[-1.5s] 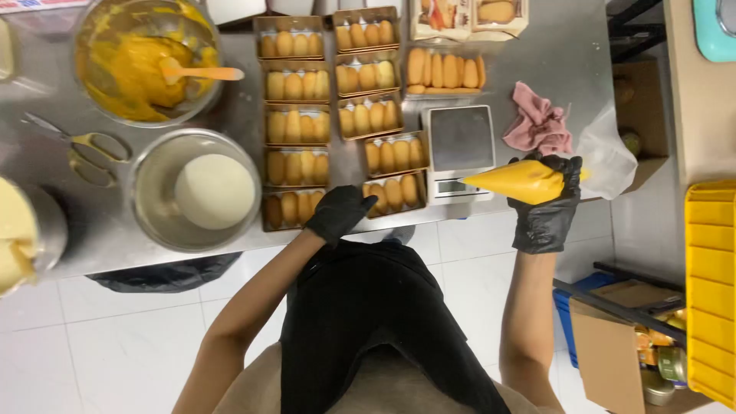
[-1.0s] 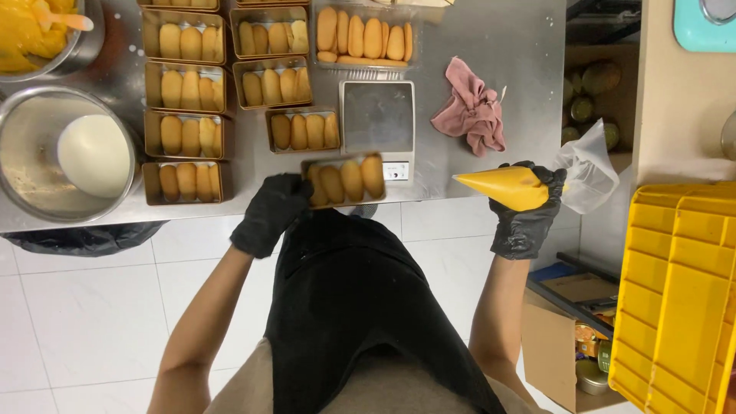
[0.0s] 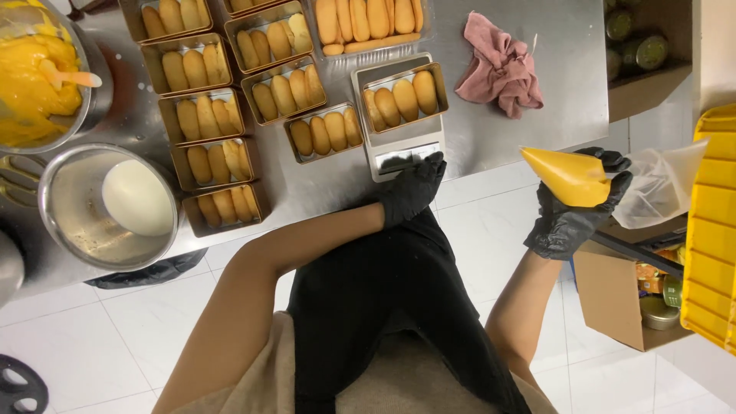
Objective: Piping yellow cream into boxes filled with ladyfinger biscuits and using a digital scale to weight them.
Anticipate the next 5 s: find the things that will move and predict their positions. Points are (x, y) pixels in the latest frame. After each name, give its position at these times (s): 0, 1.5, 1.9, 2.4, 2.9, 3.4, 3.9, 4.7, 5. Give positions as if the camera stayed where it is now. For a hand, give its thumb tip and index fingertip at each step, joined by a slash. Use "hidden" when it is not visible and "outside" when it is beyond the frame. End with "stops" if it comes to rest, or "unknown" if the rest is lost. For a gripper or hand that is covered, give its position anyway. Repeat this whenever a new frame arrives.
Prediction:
piping bag of yellow cream: (582, 181) (558, 116) (543, 111) (529, 98) (505, 88) (495, 91) (491, 88) (443, 92) (451, 91)
left hand: (430, 179)/(443, 161) (450, 206)/(432, 167) (317, 155)/(340, 162) (343, 181)/(346, 177) (350, 177)/(347, 163) stops
right hand: (629, 176)/(620, 163) (604, 93)/(587, 93) (597, 71)/(574, 88) (585, 68)/(573, 75) (577, 47)/(543, 66) (563, 50)/(530, 72) (556, 45)/(529, 67) (482, 81)/(461, 91) (482, 81)/(468, 92)

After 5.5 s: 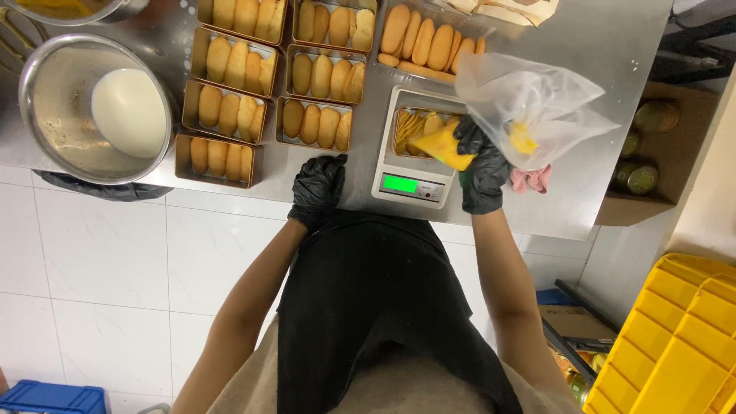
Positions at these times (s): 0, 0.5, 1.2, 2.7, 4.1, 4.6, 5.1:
piping bag of yellow cream: (462, 141) (497, 128) (489, 135) (497, 136) (468, 135) (488, 138) (536, 140)
right hand: (509, 130)/(482, 138) (524, 110)/(509, 116) (514, 117)/(511, 113) (494, 134)/(499, 130) (507, 122)/(488, 130) (527, 117)/(508, 120) (616, 124)/(587, 145)

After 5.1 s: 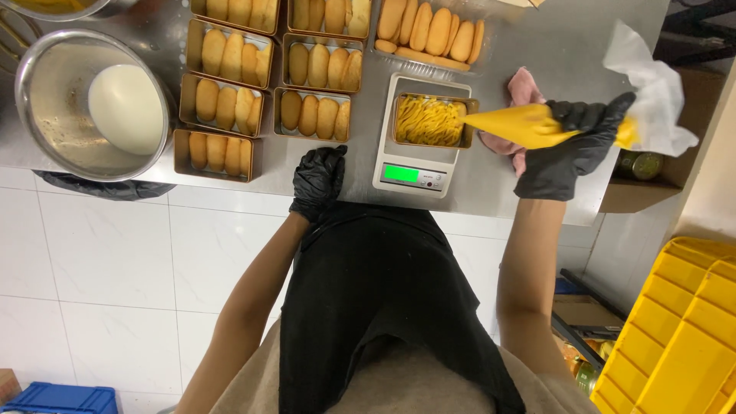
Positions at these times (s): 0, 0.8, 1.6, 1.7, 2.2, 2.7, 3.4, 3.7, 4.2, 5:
piping bag of yellow cream: (541, 127) (605, 187) (620, 247) (622, 240) (676, 189) (616, 195) (601, 207) (592, 200) (585, 178) (464, 110)
gold box of ladyfingers: (432, 121) (433, 115) outside (601, 28) stops
gold box of ladyfingers: (313, 115) (313, 115) (313, 115) (313, 115) (302, 98) (433, 119) (442, 113) stops
left hand: (340, 163)/(343, 150) (409, 150)/(437, 73) (544, 53)/outside (501, 58)/(528, 12) (288, 131)/(292, 123) (408, 154)/(418, 141) (424, 201)/(434, 188) (423, 211)/(427, 190) (428, 218)/(424, 209) (336, 153)/(341, 134)
right hand: (622, 106)/(593, 130) (635, 186)/(612, 173) (624, 239)/(622, 234) (630, 230)/(629, 225) (649, 178)/(692, 178) (601, 171)/(635, 170) (623, 203)/(621, 190) (617, 198)/(611, 184) (605, 178)/(601, 160) (503, 92)/(480, 112)

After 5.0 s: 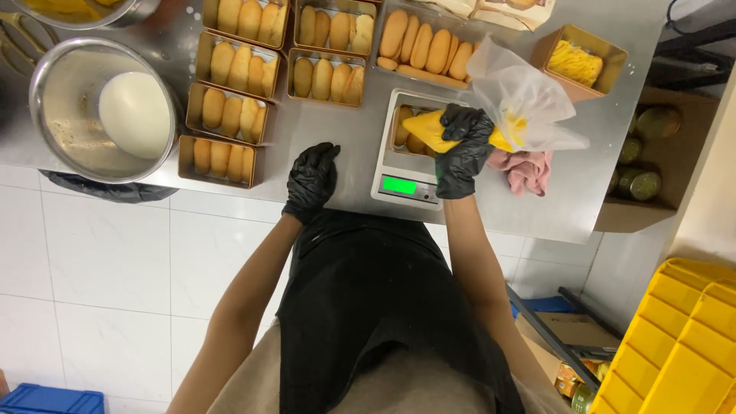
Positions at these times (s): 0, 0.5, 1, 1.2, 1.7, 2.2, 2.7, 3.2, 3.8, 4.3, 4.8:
piping bag of yellow cream: (454, 129) (465, 136) (484, 139) (482, 142) (503, 133) (496, 113) (521, 141) (478, 138) (501, 144) (557, 149) (514, 153)
right hand: (491, 113)/(470, 131) (489, 127)/(474, 146) (518, 120)/(496, 137) (508, 124)/(491, 135) (515, 116)/(503, 121) (484, 107)/(492, 97) (579, 129)/(563, 130) (511, 121)/(492, 143) (538, 127)/(507, 140) (633, 146)/(609, 149) (582, 142)/(552, 164)

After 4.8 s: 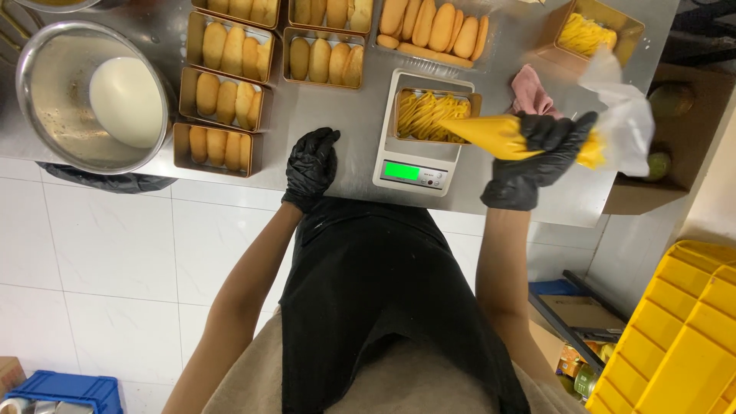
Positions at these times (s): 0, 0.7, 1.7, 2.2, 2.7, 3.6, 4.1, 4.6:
piping bag of yellow cream: (520, 137) (492, 127) (617, 233) (607, 245) (590, 208) (627, 216) (568, 180) (480, 130)
gold box of ladyfingers: (436, 116) (436, 116) (503, 91) (569, 43) (594, 52) stops
gold box of ladyfingers: (324, 60) (324, 60) (324, 60) (324, 60) (319, 63) (437, 125) stops
left hand: (331, 152)/(337, 133) (331, 153)/(337, 133) (459, 88)/(443, 90) (528, 52)/(518, 45) (316, 105)/(319, 80) (421, 157)/(435, 132) (322, 132)/(321, 110) (320, 133)/(318, 111)
right hand: (592, 124)/(559, 148) (560, 116)/(524, 129) (658, 247)/(644, 239) (645, 257)/(632, 256) (633, 211)/(620, 215) (651, 218)/(649, 200) (617, 181)/(610, 170) (533, 120)/(531, 106)

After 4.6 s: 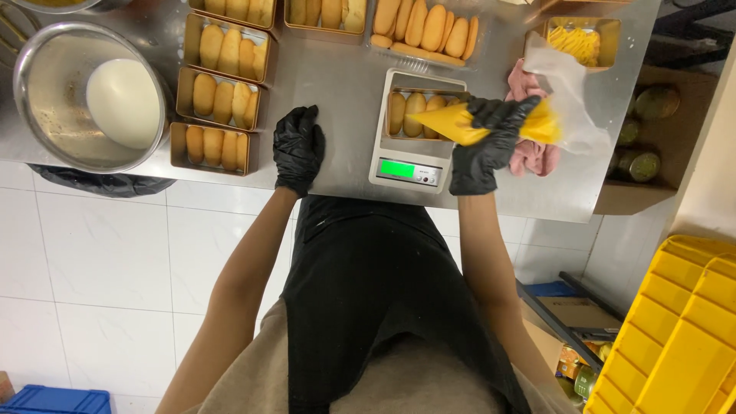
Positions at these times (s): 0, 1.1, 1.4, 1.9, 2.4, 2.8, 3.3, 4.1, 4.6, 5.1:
piping bag of yellow cream: (474, 122) (483, 119) (487, 123) (502, 114) (531, 115) (535, 122) (593, 171) (617, 276) (605, 230) (601, 226)
gold box of ladyfingers: (423, 115) (423, 115) (423, 115) (423, 115) (423, 115) (423, 115) (429, 115) (617, 90) (581, 79) (581, 79)
left hand: (316, 128)/(314, 106) (319, 128)/(316, 106) (320, 129)/(317, 107) (319, 128)/(317, 106) (319, 128)/(317, 106) (317, 129)/(315, 108) (387, 118)/(377, 109) (584, 85)/(577, 83) (521, 125)/(505, 116) (331, 22)/(328, 1)
right hand: (525, 111)/(522, 97) (517, 95)/(493, 113) (525, 93)/(510, 98) (521, 92)/(509, 101) (551, 85)/(538, 88) (588, 108)/(595, 87) (647, 177)/(630, 188) (651, 291)/(639, 282) (640, 238)/(626, 238) (633, 233)/(621, 224)

